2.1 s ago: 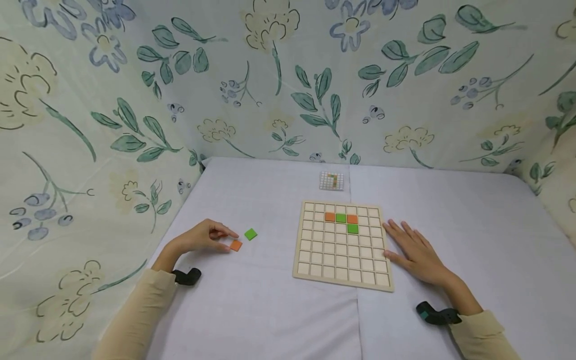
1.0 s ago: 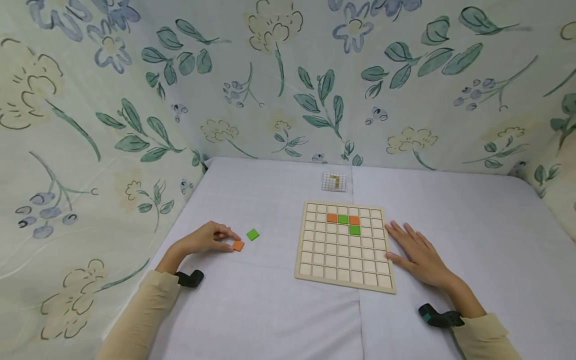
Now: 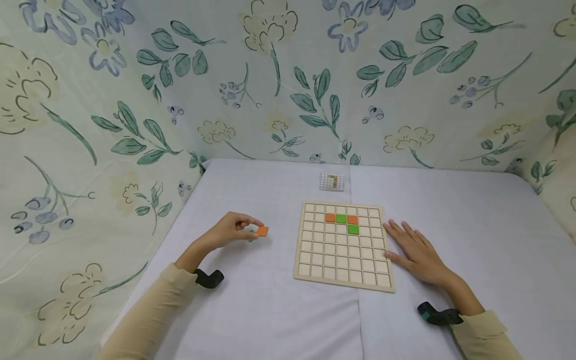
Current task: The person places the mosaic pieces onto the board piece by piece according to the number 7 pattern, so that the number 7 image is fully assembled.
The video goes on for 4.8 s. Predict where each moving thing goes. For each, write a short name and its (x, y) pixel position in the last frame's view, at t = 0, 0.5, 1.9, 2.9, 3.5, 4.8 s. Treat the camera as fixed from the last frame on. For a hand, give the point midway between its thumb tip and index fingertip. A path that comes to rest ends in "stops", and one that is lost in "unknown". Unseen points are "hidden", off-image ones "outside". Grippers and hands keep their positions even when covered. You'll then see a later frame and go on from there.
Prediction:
orange square mosaic tile: (263, 231) (289, 228) (353, 236) stops
left hand: (264, 233) (292, 231) (357, 238) (358, 242) (358, 243) (340, 226)

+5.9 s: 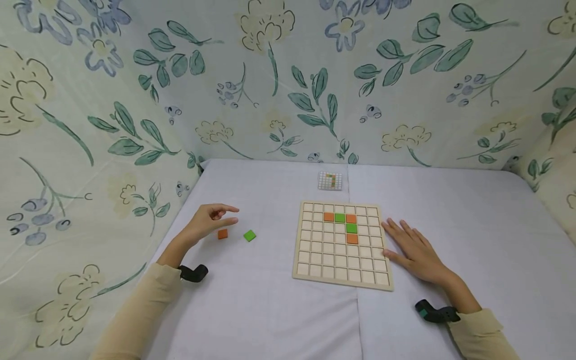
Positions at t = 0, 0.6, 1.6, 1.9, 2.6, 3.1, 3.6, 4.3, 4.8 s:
green square mosaic tile: (249, 235) (249, 235) (249, 235) (249, 235) (249, 235) (250, 235) (249, 237) (260, 223) (291, 225)
left hand: (241, 216) (226, 229) (230, 233) (234, 231) (246, 233) (251, 235) (251, 237) (263, 224) (294, 227)

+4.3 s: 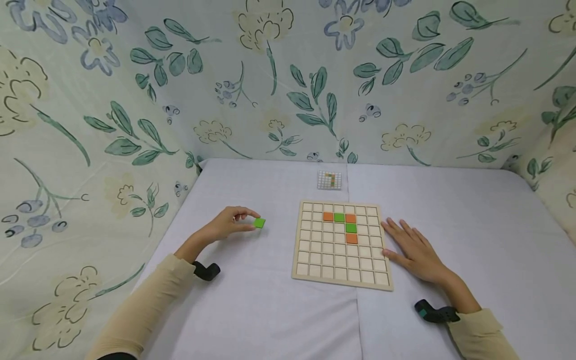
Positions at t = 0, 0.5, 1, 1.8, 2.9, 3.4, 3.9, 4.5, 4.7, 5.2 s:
green square mosaic tile: (259, 223) (290, 225) (328, 235) (351, 247) stops
left hand: (262, 224) (293, 227) (332, 238) (355, 249) (357, 252) (356, 248) (334, 220) (288, 212) (278, 215) (249, 223)

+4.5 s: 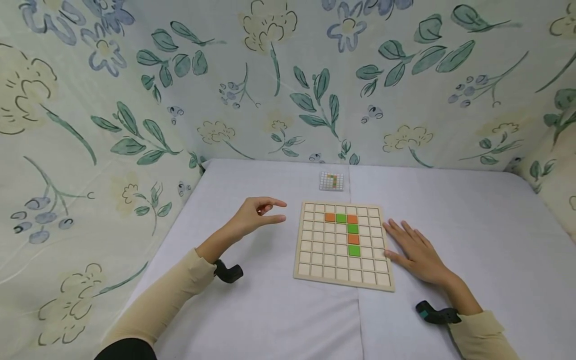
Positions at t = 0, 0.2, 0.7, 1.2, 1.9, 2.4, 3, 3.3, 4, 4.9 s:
orange square mosaic tile: (224, 233) (224, 233) (224, 233) (224, 233) (224, 234) (224, 234) (223, 234) (225, 233) (242, 230) (283, 237)
left hand: (290, 212) (280, 215) (251, 222) (231, 232) (225, 235) (225, 236) (225, 234) (227, 233) (244, 232) (285, 240)

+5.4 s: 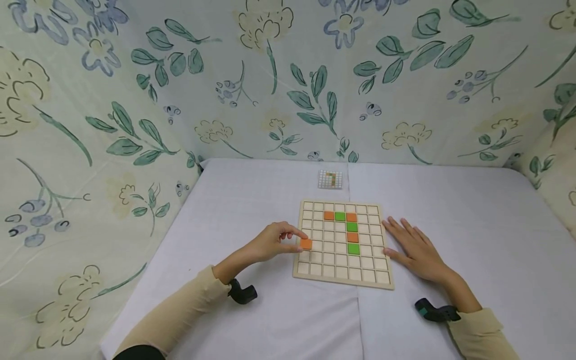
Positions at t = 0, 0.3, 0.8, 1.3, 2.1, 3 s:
orange square mosaic tile: (306, 244) (319, 247) (340, 255) (353, 259) stops
left hand: (309, 246) (323, 249) (345, 257) (357, 260) (360, 264) (357, 257)

